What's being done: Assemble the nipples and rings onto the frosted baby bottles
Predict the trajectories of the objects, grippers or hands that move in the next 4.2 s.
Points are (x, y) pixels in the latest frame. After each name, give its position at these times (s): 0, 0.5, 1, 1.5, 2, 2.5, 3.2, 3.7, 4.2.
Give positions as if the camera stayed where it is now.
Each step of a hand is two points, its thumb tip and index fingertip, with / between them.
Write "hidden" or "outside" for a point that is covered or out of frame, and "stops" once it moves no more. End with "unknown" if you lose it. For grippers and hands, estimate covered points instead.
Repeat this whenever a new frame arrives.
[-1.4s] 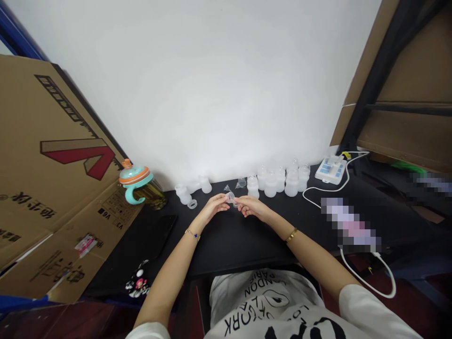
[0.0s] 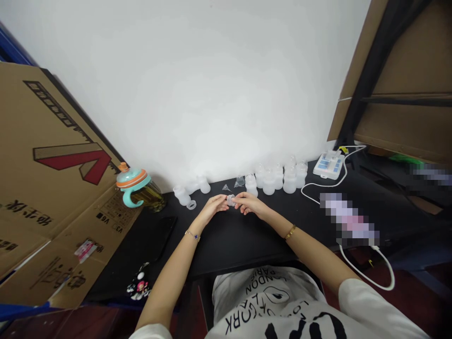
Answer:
clear nipple with frosted ring: (230, 200) (231, 200) (225, 200) (226, 199) (223, 202) (229, 206) (231, 209) (234, 204) (232, 204)
left hand: (227, 196)/(228, 199) (228, 197)/(227, 200) (223, 193)/(223, 195) (222, 194)/(221, 196) (225, 196)/(224, 199) (229, 199)/(227, 202) (232, 202)/(231, 204) (235, 207)/(232, 195) (236, 209)/(234, 200)

